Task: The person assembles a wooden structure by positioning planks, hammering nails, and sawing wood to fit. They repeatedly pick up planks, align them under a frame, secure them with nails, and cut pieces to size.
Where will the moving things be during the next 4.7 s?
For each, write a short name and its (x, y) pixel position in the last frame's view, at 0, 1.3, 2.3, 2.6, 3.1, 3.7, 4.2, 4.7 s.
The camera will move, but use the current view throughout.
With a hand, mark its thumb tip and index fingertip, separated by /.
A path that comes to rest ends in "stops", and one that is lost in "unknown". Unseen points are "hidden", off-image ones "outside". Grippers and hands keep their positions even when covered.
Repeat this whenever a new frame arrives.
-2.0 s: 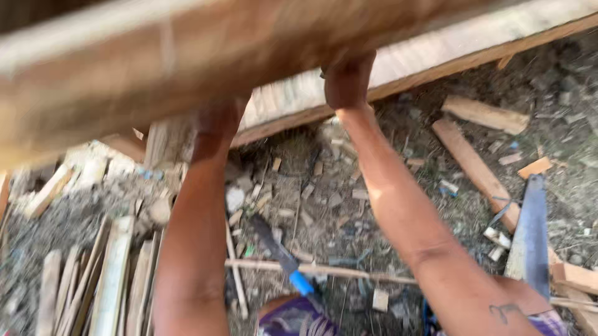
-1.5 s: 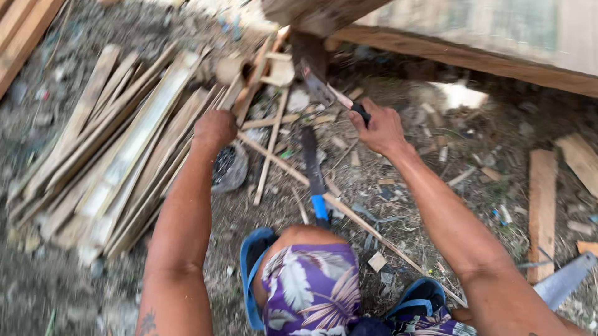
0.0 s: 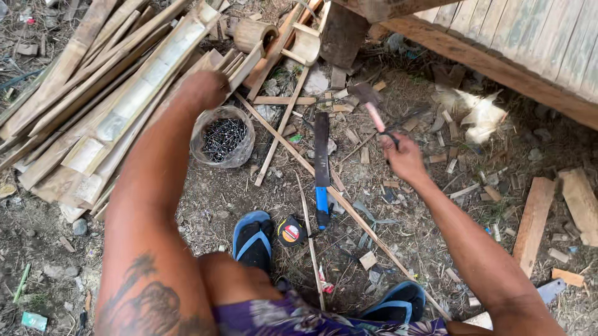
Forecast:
claw hammer with black grip: (376, 118) (394, 129) (449, 80) (423, 107) (422, 111) (418, 95) (385, 167) (384, 90)
left hand: (226, 94)/(228, 90) (368, 38)/(366, 25) (396, 27)/(363, 28) (397, 28)/(368, 28) (399, 25)/(371, 25) (386, 54)/(362, 33) (333, 114)/(333, 109) (321, 117)/(324, 115)
right hand: (383, 136)/(383, 143) (417, 112)/(436, 104) (441, 94)/(421, 108) (433, 128)/(443, 130) (439, 104)/(453, 111) (426, 98)/(443, 94) (399, 93)/(405, 91) (400, 103)/(424, 106)

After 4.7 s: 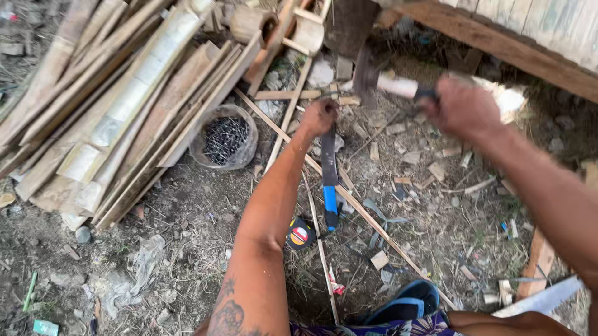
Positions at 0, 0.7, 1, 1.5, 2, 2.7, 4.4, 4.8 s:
claw hammer with black grip: (400, 88) (323, 165) (351, 170) stops
split bamboo slat with pale inside: (134, 89) (134, 89) (136, 80) (199, 40) (417, 90) (512, 14) (527, 37) (517, 23)
left hand: (331, 113)/(334, 111) (179, 89)/(182, 89) (171, 106)/(173, 106) (171, 83)/(182, 80) (327, 100)/(326, 87) (413, 31)/(382, 28) (455, 29)/(489, 20) (442, 41)/(406, 44)
right hand: (418, 103)/(444, 107) (310, 160)/(314, 150) (250, 149)/(249, 143) (253, 137)/(251, 127) (398, 109)/(405, 94) outside (561, 46)/(568, 55) outside/(597, 21)

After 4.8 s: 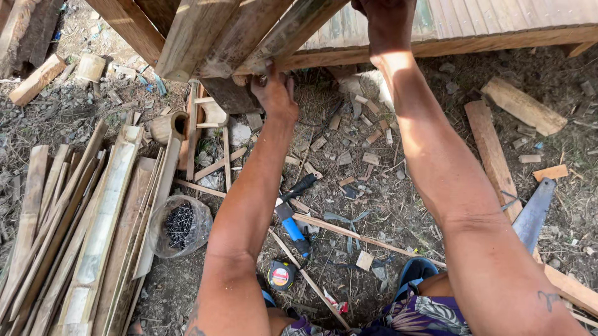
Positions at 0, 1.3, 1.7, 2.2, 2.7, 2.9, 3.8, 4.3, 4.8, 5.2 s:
claw hammer with black grip: (288, 195) (288, 195) (288, 195) (288, 195) (288, 195) (288, 195) (286, 203) (315, 140) (307, 135) (310, 109)
split bamboo slat with pale inside: (299, 26) (299, 18) (302, 27) (307, 37) (299, 37) (298, 33) (307, 23) (305, 20) (303, 26) (297, 27)
left hand: (272, 61)/(256, 74) (270, 57)/(258, 66) (198, 177)/(196, 175) (198, 219)/(196, 217) (189, 156)/(184, 149) (240, 124)/(249, 114) (264, 70)/(274, 60) (251, 71)/(270, 57) (241, 70)/(258, 60) (246, 70)/(271, 57)
right hand: outside (317, 14)/(322, 7) (332, 18)/(318, 35) (316, 36)/(315, 32) (298, 46)/(297, 45) (291, 49)/(290, 51) (306, 198)/(304, 191) (328, 123)/(340, 107) (327, 117)/(341, 107) (329, 109)/(351, 106)

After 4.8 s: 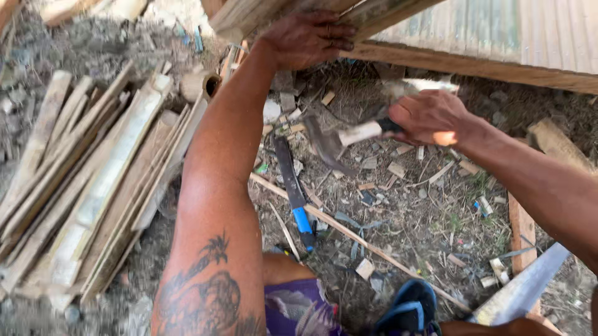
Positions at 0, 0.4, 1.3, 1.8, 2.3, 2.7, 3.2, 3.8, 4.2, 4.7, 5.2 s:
claw hammer with black grip: (366, 132) (376, 105) (360, 69) (365, 70) (315, 127) (268, 146) (277, 134) (364, 99) outside outside outside
split bamboo slat with pale inside: (388, 13) (382, 12) (381, 15) (381, 16) (372, 15) (372, 15) (372, 15) (372, 15) hidden hidden hidden
left hand: (313, 45)/(335, 38) (319, 45)/(350, 38) unknown
right hand: (391, 118)/(407, 111) (394, 109)/(418, 113) (389, 101)/(401, 96) (381, 104)/(400, 98) (340, 126)/(357, 116) (289, 156)/(299, 152) (294, 149)/(305, 157) (353, 119)/(345, 129) (579, 126)/(566, 104) outside outside

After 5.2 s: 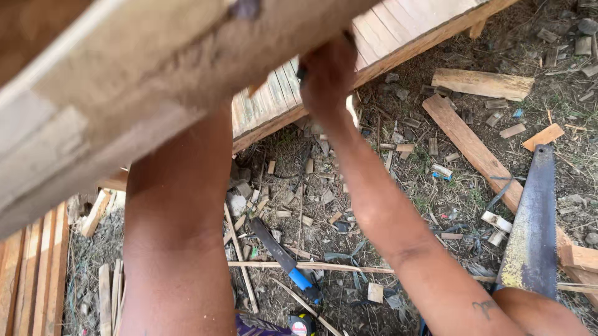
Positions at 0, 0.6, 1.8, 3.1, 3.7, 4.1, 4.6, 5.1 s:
claw hammer with black grip: (344, 39) (397, 58) (432, 65) hidden (275, 203) (279, 205) (311, 215) (311, 215)
machete with blue handle: (284, 259) (284, 259) (284, 259) (284, 259) (284, 259) (284, 259) (289, 241) (309, 196)
left hand: outside (176, 37)/(163, 20) (218, 61)/(204, 39) (225, 69)/(206, 40) (177, 218)/(178, 202) (174, 266)/(172, 254) (265, 206)/(264, 191) (293, 192)/(300, 182)
right hand: (339, 32)/(320, 50) (333, 35)/(312, 48) (321, 15)/(306, 32) (286, 14)/(283, 31) (282, 216)/(284, 207) (269, 232)/(268, 223) (286, 273)/(295, 243) (320, 209)/(321, 200)

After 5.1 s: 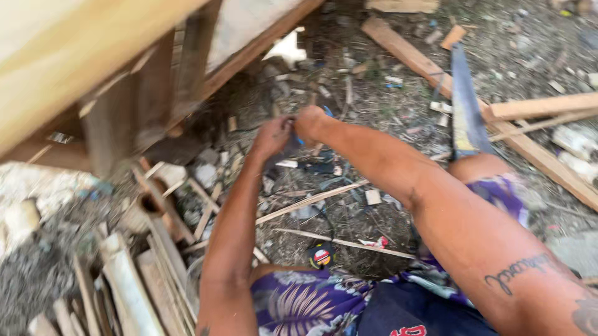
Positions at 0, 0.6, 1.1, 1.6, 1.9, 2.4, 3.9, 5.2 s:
machete with blue handle: (294, 138) (395, 89) (415, 74) (415, 74) (415, 74) (415, 74) (253, 202) (214, 236)
short pale wood block: (404, 5) (404, 5) (404, 5) (404, 5) (408, 3) (396, 44) (323, 129) (323, 129)
tan bamboo slat: (135, 276) (135, 276) (135, 276) (135, 276) (135, 276) (135, 276) (135, 276) (87, 320)
left hand: (292, 123)/(293, 115) (403, 102)/(406, 90) (432, 83)/(428, 70) (432, 87)/(424, 65) (436, 86)/(429, 66) (386, 94)/(383, 86) (199, 255)/(196, 254) (164, 320)/(134, 328)
right hand: (312, 141)/(309, 135) (412, 108)/(413, 96) (437, 77)/(437, 77) (414, 27)/outside (417, 37)/(429, 15) (412, 72)/(419, 65) (268, 199)/(264, 196) (234, 245)/(237, 241)

